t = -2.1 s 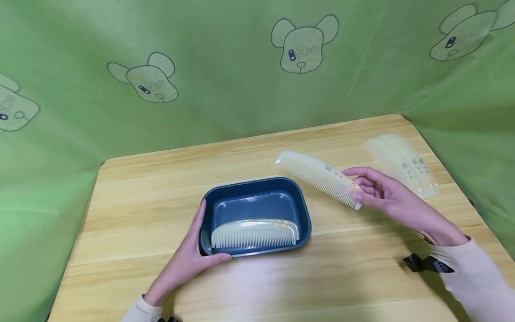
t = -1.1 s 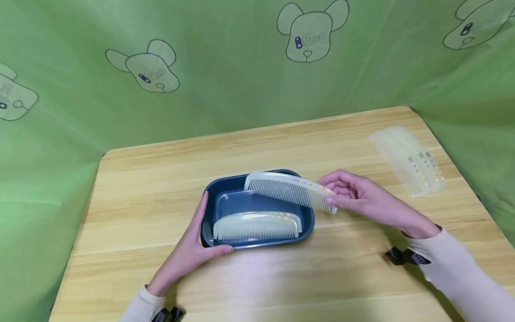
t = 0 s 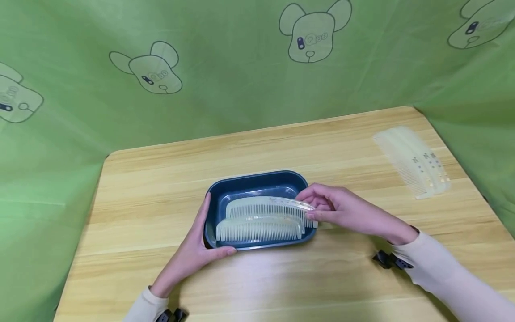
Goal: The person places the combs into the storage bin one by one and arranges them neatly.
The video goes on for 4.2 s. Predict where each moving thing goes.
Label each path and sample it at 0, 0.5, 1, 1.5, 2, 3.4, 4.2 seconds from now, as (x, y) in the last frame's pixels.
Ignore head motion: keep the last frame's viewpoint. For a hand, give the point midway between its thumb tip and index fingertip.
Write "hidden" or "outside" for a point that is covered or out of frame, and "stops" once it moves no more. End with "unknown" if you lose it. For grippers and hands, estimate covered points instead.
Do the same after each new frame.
pale translucent comb: (272, 210) (264, 219) (260, 224) stops
right hand: (313, 209) (305, 213) (300, 216) (298, 219) (292, 222) (292, 216) (322, 192)

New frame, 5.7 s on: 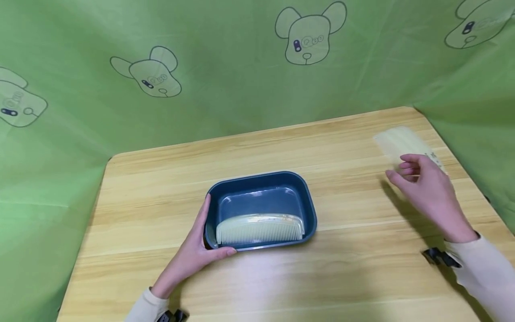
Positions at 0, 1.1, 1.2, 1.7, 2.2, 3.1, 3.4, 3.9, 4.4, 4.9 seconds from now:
pale translucent comb: (398, 155) (398, 155) (398, 155) (398, 155) (397, 163) (393, 160) (387, 162) (377, 162) (359, 163) (341, 173)
right hand: (404, 165) (425, 173) (427, 174) (425, 171) (425, 173) (424, 167) (418, 168) (409, 165) (392, 169) (374, 176)

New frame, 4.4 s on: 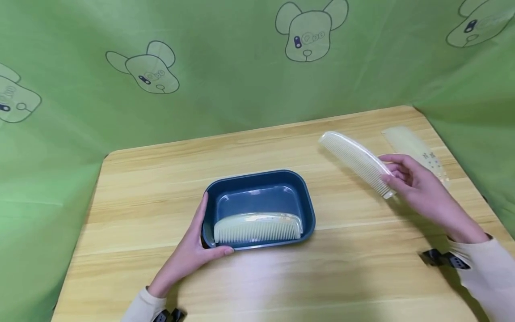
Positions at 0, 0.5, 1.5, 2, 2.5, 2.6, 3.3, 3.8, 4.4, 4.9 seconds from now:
pale translucent comb: (360, 162) (340, 171) (300, 189) (282, 201) (266, 211) (264, 214) (259, 226) stops
right hand: (392, 168) (374, 175) (334, 188) (314, 197) (298, 205) (295, 207) (289, 215) (287, 217) (287, 219) (288, 214)

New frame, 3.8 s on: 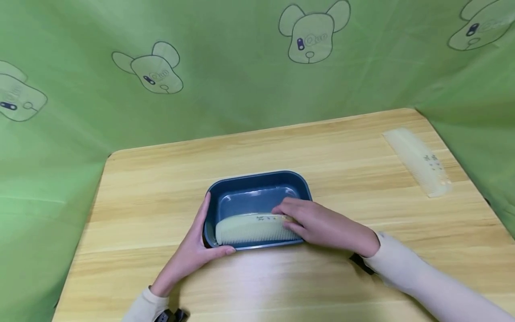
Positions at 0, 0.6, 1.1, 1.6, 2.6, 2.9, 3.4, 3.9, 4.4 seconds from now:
right hand: (289, 217) (288, 220) (289, 214) (308, 205) (386, 166) (403, 161) (422, 161) (426, 166) (432, 169)

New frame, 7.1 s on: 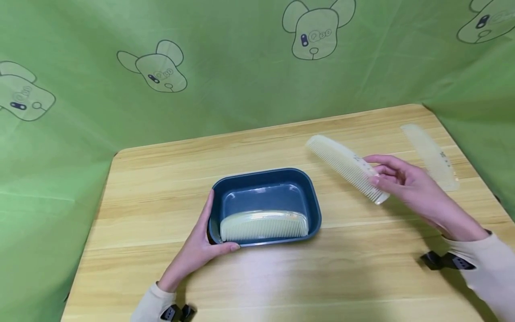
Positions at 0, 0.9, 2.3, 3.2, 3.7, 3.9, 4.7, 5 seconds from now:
pale translucent comb: (349, 167) (314, 180) (268, 213) (265, 223) stops
right hand: (379, 170) (347, 177) (298, 203) (294, 211) (293, 213) stops

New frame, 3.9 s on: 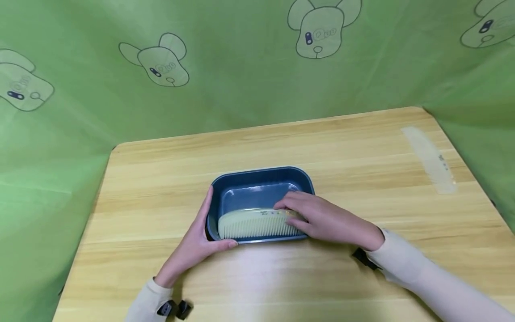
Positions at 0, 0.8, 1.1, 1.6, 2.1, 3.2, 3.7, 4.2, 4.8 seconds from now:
right hand: (292, 213) (292, 215) (292, 214) (296, 207) (314, 197) (382, 168) (411, 159) (431, 158) (444, 165)

